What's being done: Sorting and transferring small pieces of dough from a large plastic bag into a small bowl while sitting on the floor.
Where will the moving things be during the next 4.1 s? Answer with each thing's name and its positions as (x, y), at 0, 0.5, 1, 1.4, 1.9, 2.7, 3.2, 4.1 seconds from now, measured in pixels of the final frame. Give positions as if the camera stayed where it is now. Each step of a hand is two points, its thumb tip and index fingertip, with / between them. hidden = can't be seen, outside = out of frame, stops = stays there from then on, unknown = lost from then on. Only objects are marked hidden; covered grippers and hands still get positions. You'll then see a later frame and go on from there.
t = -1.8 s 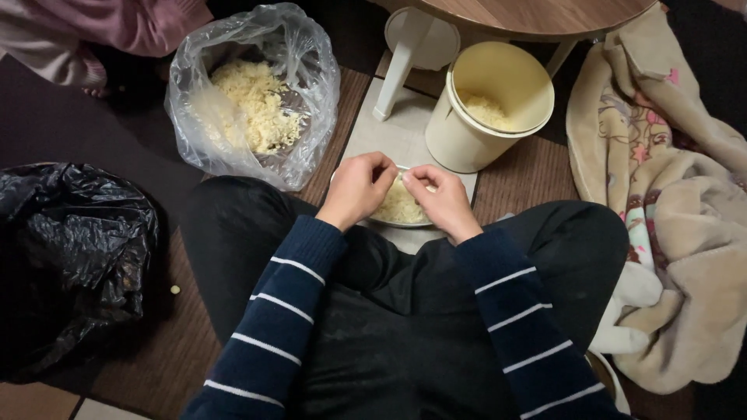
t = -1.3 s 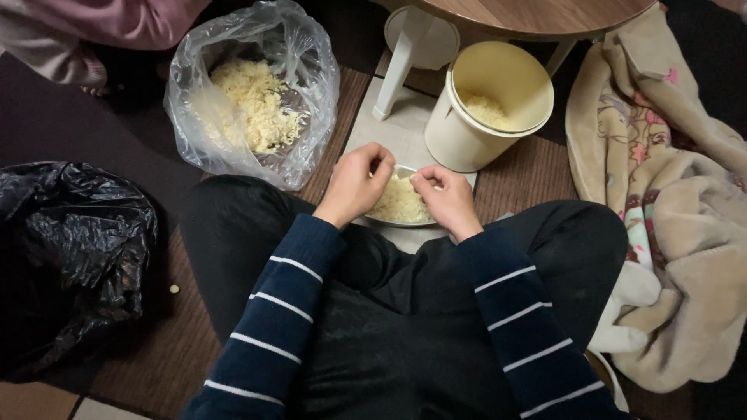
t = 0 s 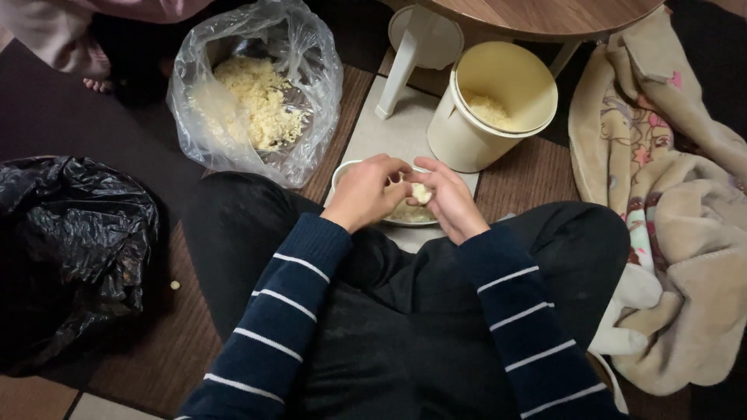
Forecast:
small lump of pale dough: (420, 192) (408, 180) (415, 179) (412, 175) (412, 177) (406, 174) stops
left hand: (402, 187)/(405, 179) (399, 179)/(394, 181) (393, 178)/(388, 179) (394, 173)/(392, 176) (393, 185)/(390, 181) (397, 186)/(393, 185) (394, 183)/(390, 183) (391, 178)/(386, 180)
right hand: (424, 179)/(418, 158) (412, 181)/(405, 173) (417, 184)/(416, 169) (415, 182)/(414, 175) (412, 184)/(411, 168) (408, 181)/(407, 172) stops

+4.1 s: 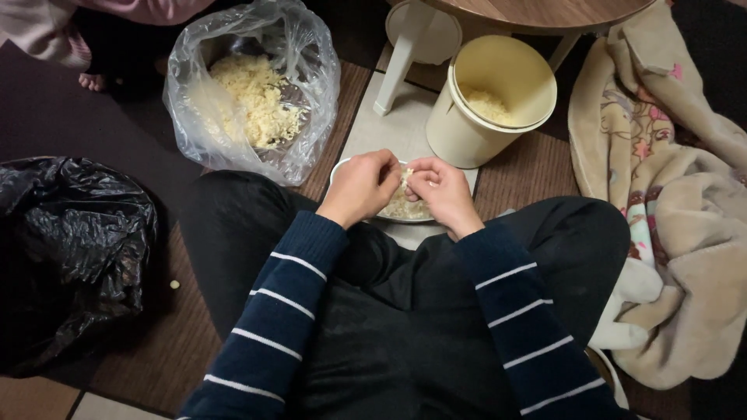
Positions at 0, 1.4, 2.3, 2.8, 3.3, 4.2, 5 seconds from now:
small lump of pale dough: (407, 176) (409, 177) (418, 175) (414, 177) (414, 173) (426, 182) (436, 206)
right hand: (408, 180)/(407, 169) (414, 176)/(410, 180) (422, 179)/(419, 177) (419, 181)/(415, 180) (417, 179)/(416, 176) (423, 181)/(422, 182) (438, 190)/(426, 185)

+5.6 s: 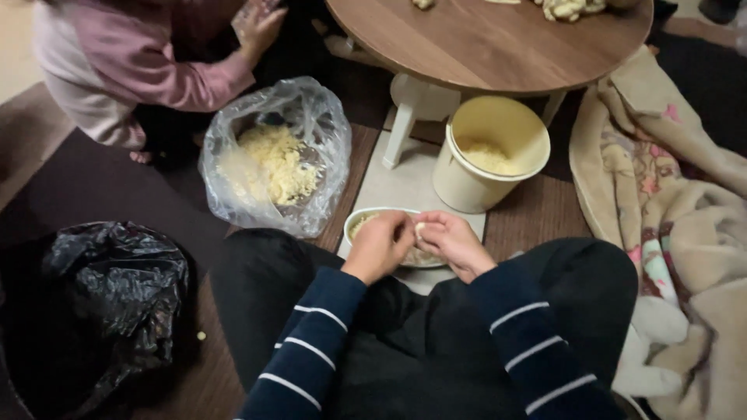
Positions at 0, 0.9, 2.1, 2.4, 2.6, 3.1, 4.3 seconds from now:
small lump of pale dough: (420, 231) (403, 219) (409, 213) (395, 217) (403, 213) (404, 216) (391, 215)
left hand: (411, 233)/(408, 229) (398, 223)/(394, 224) (382, 214)/(382, 218) (389, 215)/(382, 218) (381, 211)/(377, 214) (382, 217)/(380, 218) (376, 220)/(374, 220)
right hand: (422, 233)/(419, 219) (406, 223)/(403, 212) (410, 217)/(409, 209) (396, 221)/(394, 220) (404, 215)/(401, 214) (406, 218)/(403, 219) (396, 219)/(395, 209)

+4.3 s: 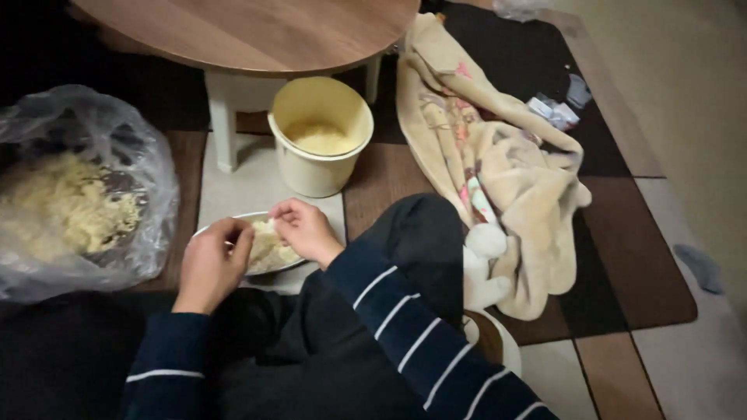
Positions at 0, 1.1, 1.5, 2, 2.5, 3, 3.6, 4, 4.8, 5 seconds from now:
left hand: (248, 237)/(247, 236) (252, 228)/(253, 231) (270, 232)/(268, 226) (255, 228)/(254, 230) (258, 221)/(256, 221) (265, 228)/(264, 225) (254, 224)/(253, 222) (260, 226)/(260, 223) (248, 219)/(247, 222) (235, 216)/(237, 220)
right hand: (277, 224)/(273, 214) (289, 217)/(277, 209) (281, 224)/(278, 211) (289, 214)/(277, 205) (281, 221)/(279, 213) (280, 222)/(274, 211) (280, 218)/(277, 209) (279, 218)/(276, 209) (279, 216)/(279, 216) (288, 215)/(289, 216)

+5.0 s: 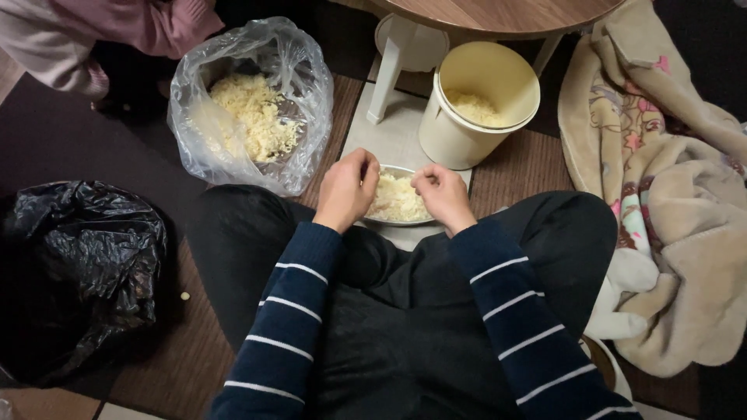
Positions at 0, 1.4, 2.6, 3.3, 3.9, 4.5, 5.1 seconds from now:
strip of pale dough: hidden hidden (375, 136) (417, 160) (418, 159) (430, 166) (430, 167)
left hand: (374, 167)/(372, 171) (297, 129)/(297, 117) (370, 144)/(371, 131) (403, 159)/(409, 148) (397, 158)/(403, 150) (396, 161)/(395, 163) (396, 159)/(393, 168)
right hand: (413, 183)/(412, 184) (425, 207)/(417, 190) (418, 148)/(409, 151) (419, 169)/(416, 164) (419, 162)/(415, 163) (418, 169)/(414, 169) (418, 167)/(413, 171)

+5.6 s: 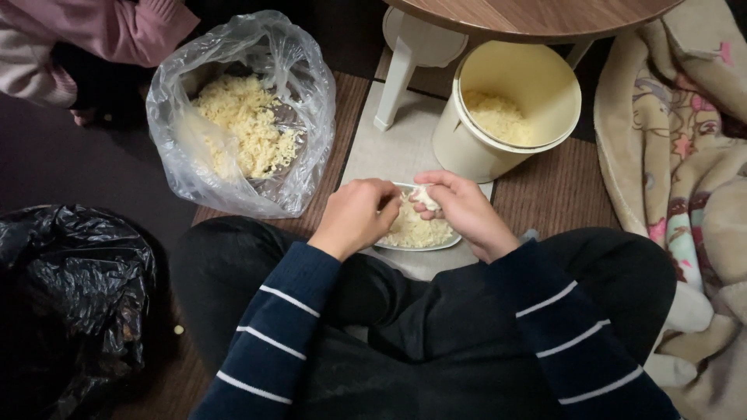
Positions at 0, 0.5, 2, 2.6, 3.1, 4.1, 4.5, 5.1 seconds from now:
left hand: (393, 202)/(392, 205) (398, 196)/(399, 191) (396, 184)/(397, 185) (395, 186)/(396, 189) (400, 191)/(398, 196) (397, 191)/(397, 193) (400, 189)/(397, 192) (396, 183)/(395, 188)

